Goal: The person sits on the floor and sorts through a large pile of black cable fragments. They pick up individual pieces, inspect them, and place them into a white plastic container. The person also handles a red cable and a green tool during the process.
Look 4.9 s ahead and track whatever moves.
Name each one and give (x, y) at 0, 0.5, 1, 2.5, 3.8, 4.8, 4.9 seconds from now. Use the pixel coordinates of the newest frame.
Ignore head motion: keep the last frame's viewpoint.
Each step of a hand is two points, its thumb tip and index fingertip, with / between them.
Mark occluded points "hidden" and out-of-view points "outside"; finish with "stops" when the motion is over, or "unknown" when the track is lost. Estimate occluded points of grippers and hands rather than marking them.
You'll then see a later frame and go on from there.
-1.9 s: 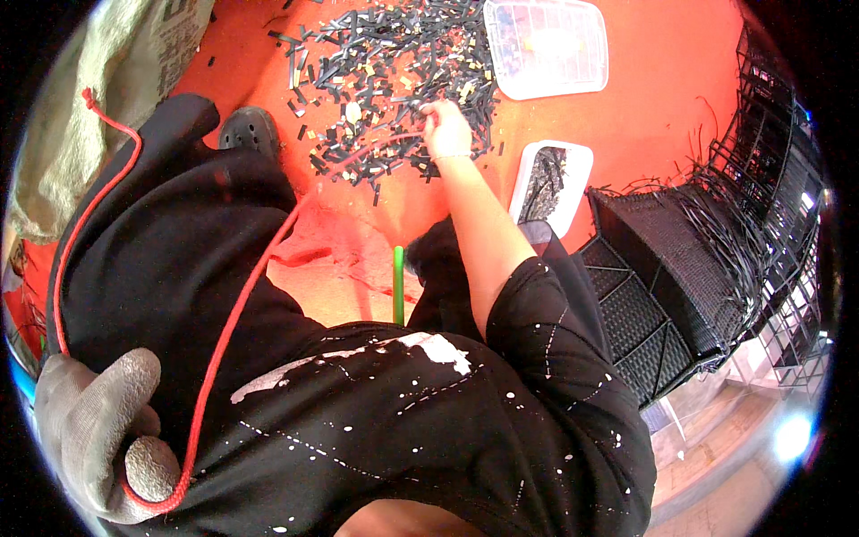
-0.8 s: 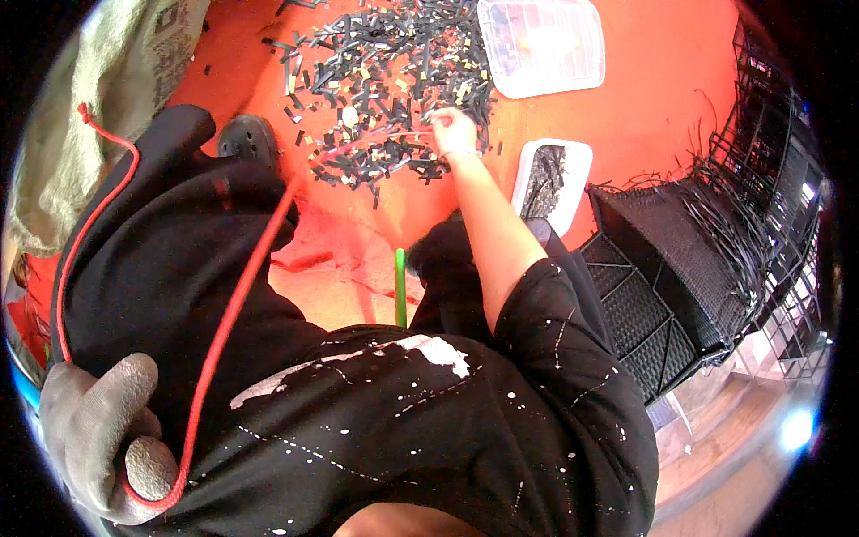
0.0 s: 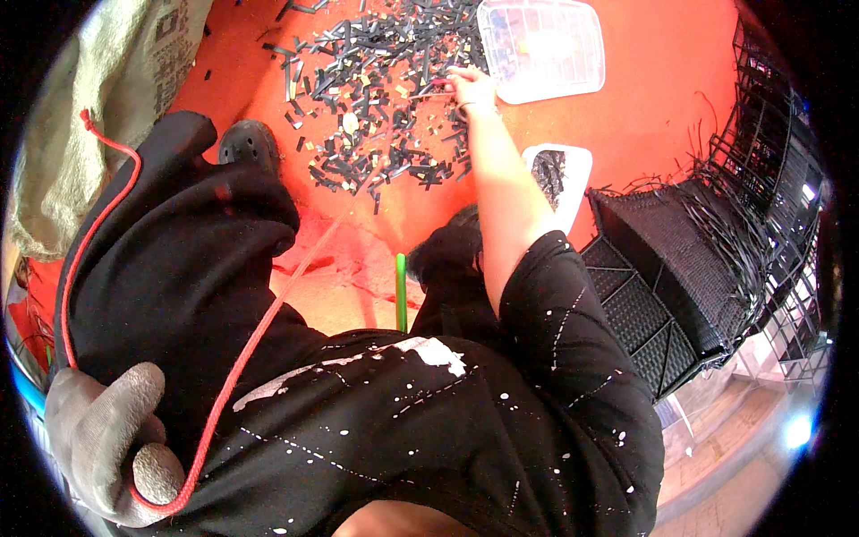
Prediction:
red cord with round magnet: (250, 346) (242, 347) (199, 308) (246, 329) (221, 323) (231, 365) (230, 364)
left hand: (167, 457)/(121, 374) (170, 462)/(119, 376) (172, 459)/(121, 375) (166, 459)/(119, 379) (158, 459)/(112, 380) (172, 483)/(112, 392) (172, 483)/(112, 393)
right hand: (447, 76)/(446, 74) (456, 97)/(454, 93) (429, 95)/(429, 91) (421, 120)/(419, 116) (426, 160)/(424, 156) (393, 177)/(389, 175) (390, 174)/(386, 172)

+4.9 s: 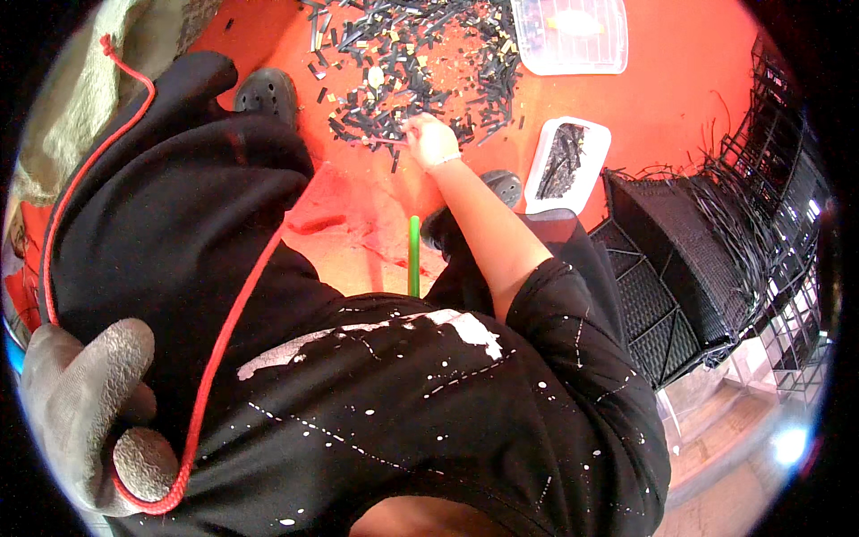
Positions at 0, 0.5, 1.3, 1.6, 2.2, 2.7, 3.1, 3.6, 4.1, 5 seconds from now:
red cord with round magnet: (235, 317) (210, 295) (202, 282) (233, 302) (217, 294) (215, 298) (201, 292) (204, 261) (248, 432) (510, 526)
left hand: (160, 450)/(94, 335) (162, 451)/(103, 339) (157, 440)/(104, 331) (150, 433)/(100, 332) (155, 446)/(107, 339) (155, 446)/(106, 343) (157, 440)/(106, 336) (149, 425)/(114, 342) (160, 427)/(121, 364) outside/(506, 527)
right hand: (411, 133)/(406, 131) (377, 129)/(373, 127) (401, 108)/(397, 106) (424, 75)/(421, 74) (372, 97)/(369, 95) (377, 101)/(373, 99) (356, 120)/(352, 121) (425, 45)/(432, 32) (617, 344)/(669, 260) (506, 508)/(546, 531)

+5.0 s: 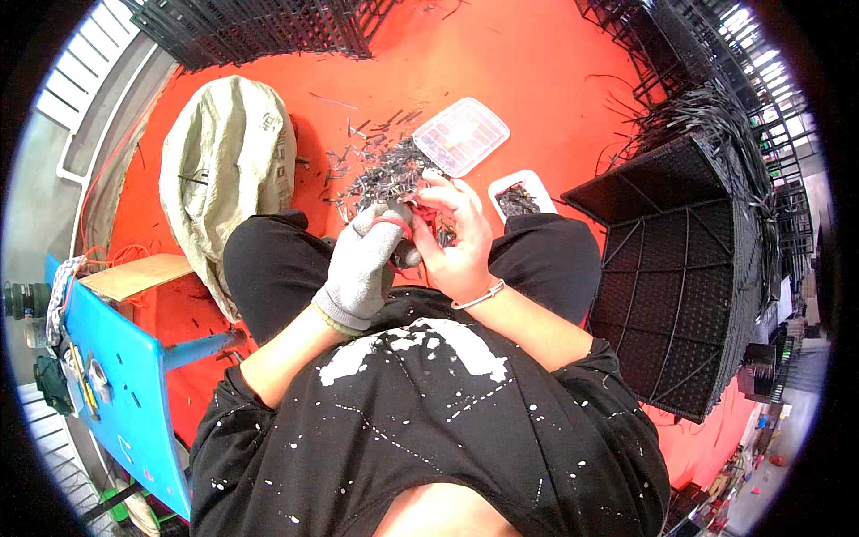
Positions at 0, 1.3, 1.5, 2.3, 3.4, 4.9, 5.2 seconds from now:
red cord with round magnet: (413, 219) (397, 252) (400, 246) (426, 228) (441, 222) (429, 226) (430, 220)
left hand: (399, 219)/(411, 220) (405, 247)/(406, 222) (411, 234)/(407, 216) (426, 211)/(430, 219) (443, 205)/(447, 213) (424, 206)/(427, 210) (427, 201)/(429, 206)
right hand: (414, 222)/(424, 197) (413, 227)/(412, 205) (421, 209)/(413, 206) (442, 193)/(427, 198) (457, 178)/(444, 199) (567, 164)/(574, 172) (567, 170)/(573, 175)

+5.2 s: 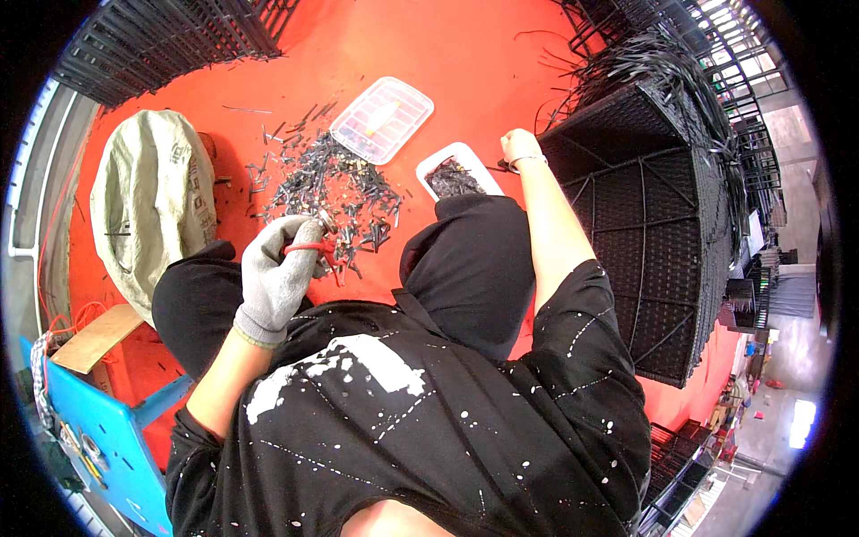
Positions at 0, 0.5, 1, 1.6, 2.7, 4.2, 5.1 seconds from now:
red cord with round magnet: (323, 247) (324, 246) (315, 266) (301, 264) (304, 266) (289, 274) (307, 257)
left hand: (314, 227)/(321, 230) (314, 229)/(321, 228) (307, 244)/(313, 236) (279, 241)/(295, 249) (278, 252)/(302, 249) (261, 246)/(302, 234) (275, 236)/(314, 218)
right hand: (499, 139)/(506, 143) (496, 141)/(503, 146) (328, 192)/(318, 208) (302, 227)/(299, 220) (312, 225)/(298, 226) (315, 227)/(300, 232) (328, 202)/(311, 220)

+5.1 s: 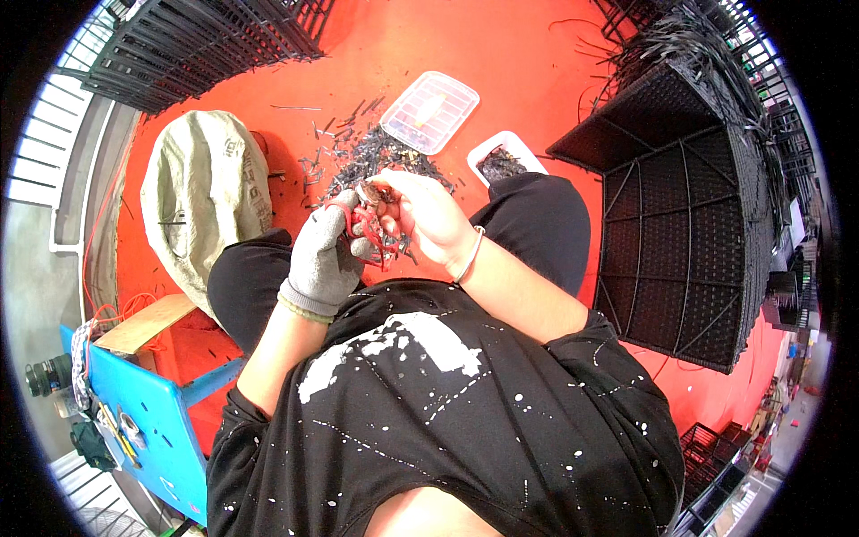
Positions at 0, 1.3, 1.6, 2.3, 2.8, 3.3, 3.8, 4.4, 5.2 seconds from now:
red cord with round magnet: (368, 223) (361, 207) (362, 199) (362, 214) (368, 230) (364, 235) (362, 228) (362, 232) (365, 238)
left hand: (339, 200)/(375, 188) (342, 191)/(358, 189) (345, 183)/(360, 186) (344, 192)/(362, 203) (348, 212)/(364, 216) (348, 219)/(360, 224) (332, 213)/(362, 206) (328, 214)/(372, 208) (339, 215)/(376, 217)
right hand: (387, 173)/(371, 189) (539, 124)/(541, 123) (541, 127)/(540, 130) (506, 100)/(506, 108) (358, 196)/(376, 210) (370, 181)/(376, 213) (370, 189)/(375, 203) (375, 192)/(374, 201) (393, 185)/(407, 205)

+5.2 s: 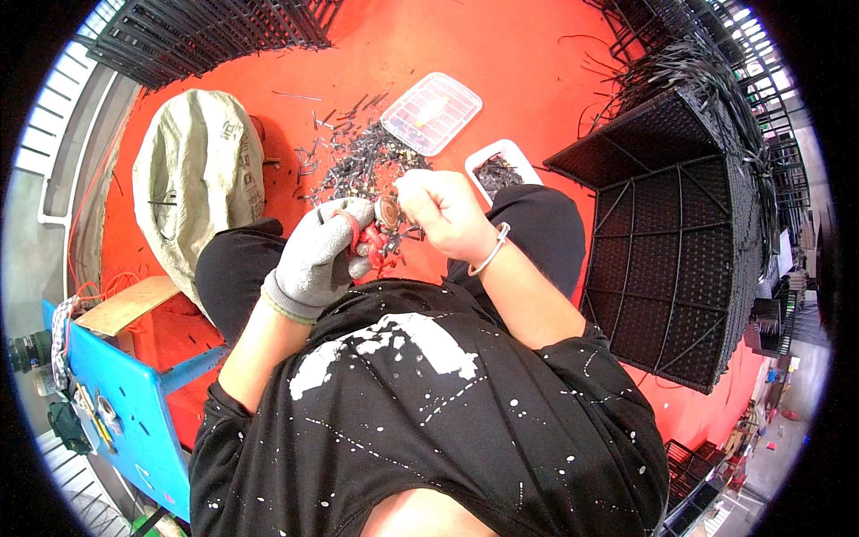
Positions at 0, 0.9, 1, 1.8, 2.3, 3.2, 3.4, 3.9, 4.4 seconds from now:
red cord with round magnet: (370, 238) (351, 199) (354, 197) (348, 184) (361, 177) (397, 205) (382, 176) (399, 252) (422, 272)
left hand: (348, 213)/(382, 217) (339, 180)/(353, 186) (341, 178)/(354, 185) (325, 170)/(341, 166) (346, 171)/(369, 164) (336, 237)/(341, 216) (343, 235)/(346, 204) outside/(191, 493) (314, 502)/(302, 471)
right hand: (404, 186)/(414, 208) (537, 154)/(540, 153) (536, 154)/(541, 153) (546, 140)/(545, 141) (363, 170)/(351, 179) (444, 111)/(429, 99) (427, 119)/(413, 134) (401, 171)/(397, 187) (417, 182)/(408, 187)

